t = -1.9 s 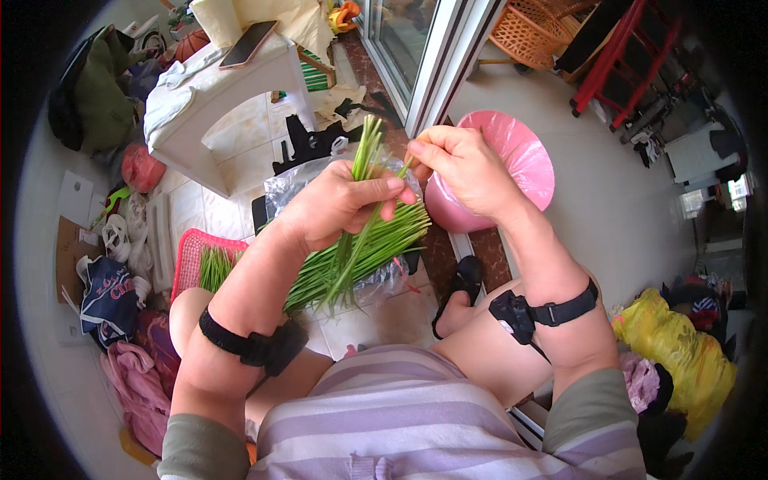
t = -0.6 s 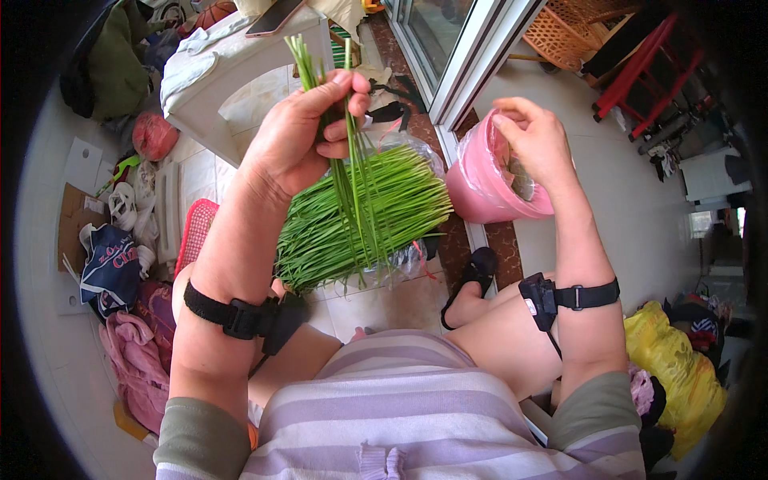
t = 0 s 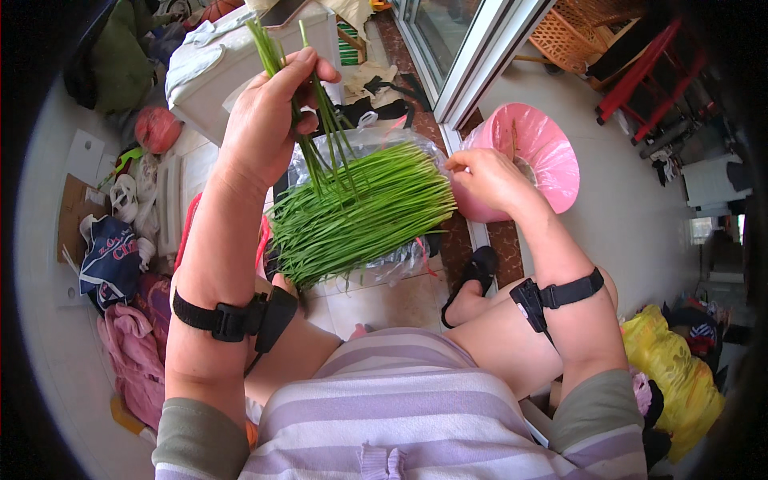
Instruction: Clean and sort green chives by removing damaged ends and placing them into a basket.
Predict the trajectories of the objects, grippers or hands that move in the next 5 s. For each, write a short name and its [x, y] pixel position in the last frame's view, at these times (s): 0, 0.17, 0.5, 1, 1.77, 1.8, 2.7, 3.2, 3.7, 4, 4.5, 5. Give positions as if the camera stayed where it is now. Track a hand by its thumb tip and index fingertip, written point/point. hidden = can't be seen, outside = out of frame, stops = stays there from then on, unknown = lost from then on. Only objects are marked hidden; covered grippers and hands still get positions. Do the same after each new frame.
small bunch of green chives: [294, 110] [290, 109] [285, 112] [277, 132] [298, 133] [303, 134] [322, 134] [364, 155] [335, 141] [327, 148] [337, 152] [370, 168]
single green chive stalk: hidden hidden hidden hidden [389, 165] [390, 162] [395, 147] [401, 177] [395, 161] [398, 174] [385, 158] [411, 177]
left hand: [307, 47]/[321, 68] [293, 46]/[310, 69] [295, 48]/[313, 66] [310, 61]/[324, 75] [344, 85]/[355, 100] [350, 89]/[359, 104] [370, 110]/[374, 111] [426, 159]/[410, 156] [404, 111]/[394, 128] [385, 102]/[383, 120] [400, 115]/[395, 125] [439, 169]/[429, 165]
right hand: [460, 172]/[451, 163] [456, 179]/[446, 172] [453, 180]/[442, 176] [451, 173]/[447, 173] [447, 145]/[449, 140] [443, 143]/[446, 137] [472, 121]/[470, 119] [438, 114]/[431, 110] [392, 163]/[393, 170] [405, 185]/[407, 197] [527, 131]/[535, 124] [438, 141]/[436, 138]

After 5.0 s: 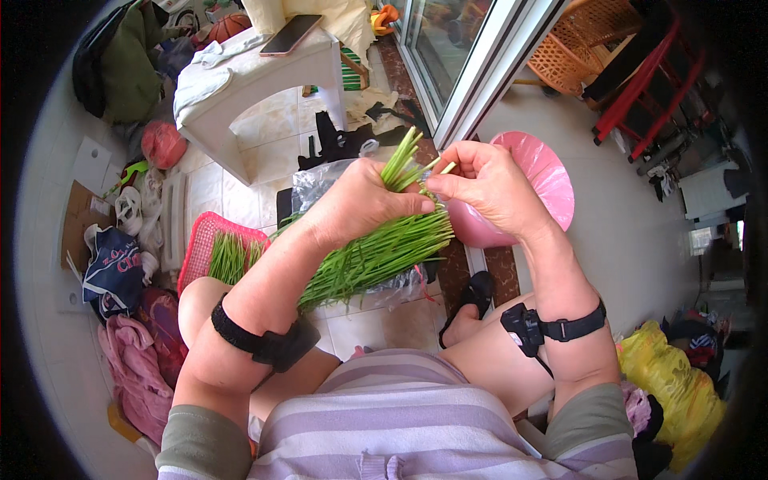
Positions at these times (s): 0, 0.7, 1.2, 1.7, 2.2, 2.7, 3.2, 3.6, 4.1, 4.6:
small bunch of green chives: [370, 202] [366, 204] [368, 200] [374, 206] [354, 191] [318, 170] [297, 165] [281, 155] [283, 160] [319, 172]
left hand: [434, 202]/[425, 198] [428, 193]/[420, 204] [429, 191]/[423, 196] [428, 187]/[430, 203] [399, 161]/[406, 185] [367, 138]/[372, 165] [335, 121]/[329, 163] [316, 108]/[309, 154] [309, 105]/[305, 145] [375, 149]/[372, 159]
right hand: [433, 176]/[432, 173] [437, 169]/[433, 162] [474, 127]/[464, 144] [438, 154]/[433, 157] [533, 148]/[541, 133] [455, 188]/[454, 179] [439, 205]/[438, 200] [440, 208]/[441, 203] [448, 189]/[445, 182] [449, 171]/[445, 169]

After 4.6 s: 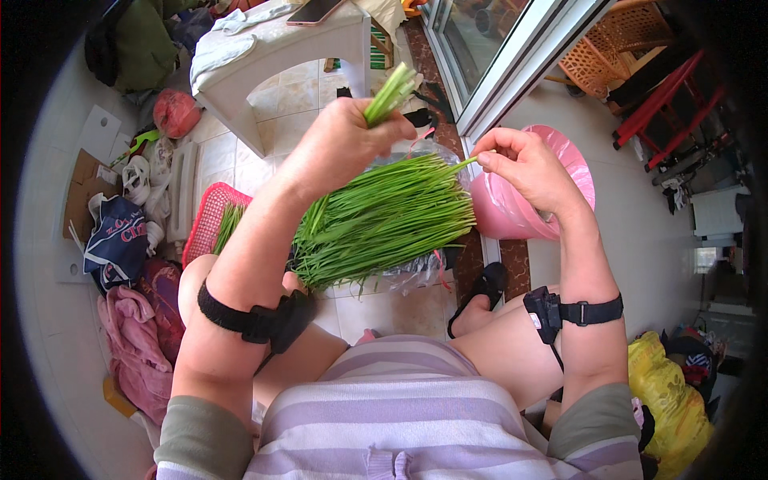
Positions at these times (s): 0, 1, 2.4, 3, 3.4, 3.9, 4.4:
small bunch of green chives: [348, 144] [382, 154] [396, 176] [405, 183] [398, 174] [399, 169] [358, 165]
single green chive stalk: [414, 192] [430, 183] [435, 211] [434, 205] [431, 203] [447, 194] [407, 155]
left hand: [411, 125]/[405, 136] [452, 139]/[433, 143] [465, 183]/[445, 178] [467, 181]/[456, 180] [465, 167]/[458, 175] [455, 139]/[454, 145] [368, 68]/[375, 75]
right hand: [482, 156]/[476, 154] [434, 176]/[437, 183] [518, 112]/[508, 132] [467, 130]/[468, 147] [497, 116]/[486, 119] [494, 115]/[487, 134] [464, 147]/[453, 155]

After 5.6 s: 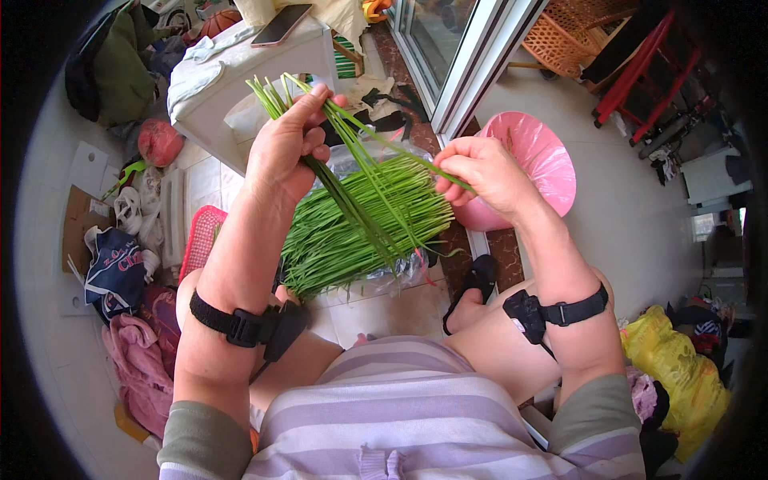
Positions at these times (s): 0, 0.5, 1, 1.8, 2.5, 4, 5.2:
small bunch of green chives: [322, 172] [314, 170] [321, 166] [315, 158] [306, 163] [312, 157] [312, 152]
single green chive stalk: [366, 150] [356, 140] [379, 129] [371, 120] [372, 123] [342, 133] [352, 134]
left hand: [319, 82]/[326, 90] [300, 78]/[312, 80] [292, 71]/[307, 69] [281, 70]/[295, 70] [264, 69]/[279, 66] [270, 65]/[296, 53] [263, 65]/[286, 46]
right hand: [447, 159]/[437, 167] [539, 170]/[541, 155] [486, 145]/[485, 137] [461, 133]/[447, 143] [461, 151]/[451, 161] [575, 146]/[577, 144] [432, 189]/[412, 204]

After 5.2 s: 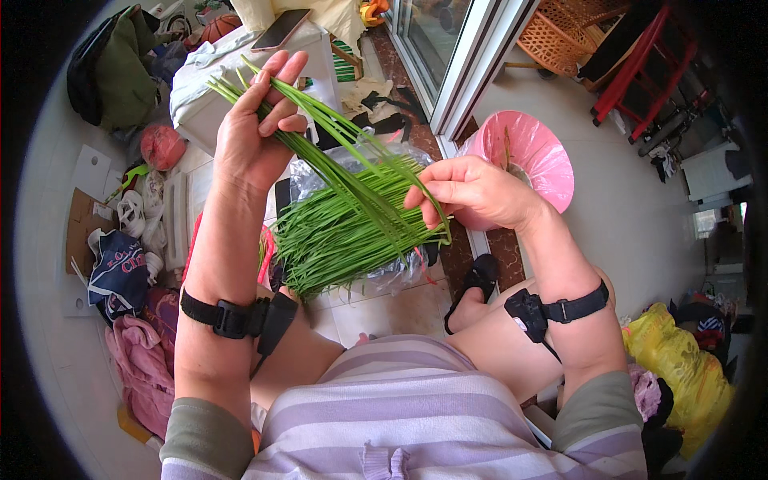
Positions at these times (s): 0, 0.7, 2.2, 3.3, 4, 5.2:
small bunch of green chives: [310, 154] [302, 155] [263, 137] [275, 133] [271, 133] [163, 292]
single green chive stalk: [348, 134] [346, 136] [281, 111] [323, 110] [293, 106] hidden
left hand: [262, 70]/[283, 51] [240, 77]/[263, 55] [181, 81]/[196, 58] [206, 70]/[225, 54] [198, 73]/[216, 55] [152, 243]/[154, 242]
right hand: [427, 186]/[408, 202] [444, 183]/[425, 202] [444, 203]/[439, 214] [474, 164]/[479, 168] [512, 146]/[505, 146] [497, 125]/[508, 127]

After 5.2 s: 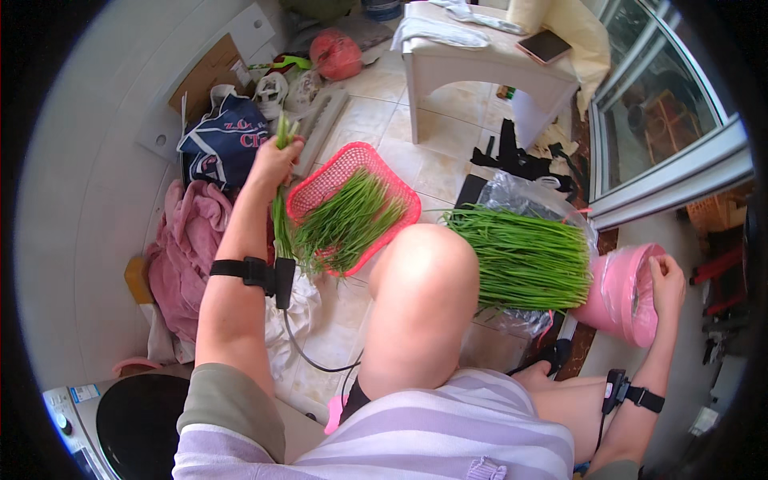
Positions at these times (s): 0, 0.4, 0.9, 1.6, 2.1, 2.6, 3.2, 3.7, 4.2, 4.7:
small bunch of green chives: [280, 192] [311, 213] [333, 214] hidden hidden hidden hidden hidden hidden hidden
single green chive stalk: hidden hidden hidden hidden hidden hidden hidden [576, 256] [594, 284] [579, 283]
left hand: [301, 139]/[301, 139] [333, 178]/[333, 183] [386, 205]/[369, 189] [404, 55]/[416, 51] [623, 154]/[623, 177] [594, 179]/[596, 155] [594, 218]/[614, 192] [603, 214]/[601, 208] [604, 272]/[595, 280] [610, 254]/[604, 264]
right hand: [653, 256]/[656, 261] [637, 256]/[639, 256] [632, 268]/[634, 264] [617, 273]/[619, 267] [587, 277]/[585, 266] [581, 275]/[574, 269] [572, 266]/[574, 267] [624, 260]/[622, 257] [634, 250]/[632, 249] [625, 249]/[624, 230]

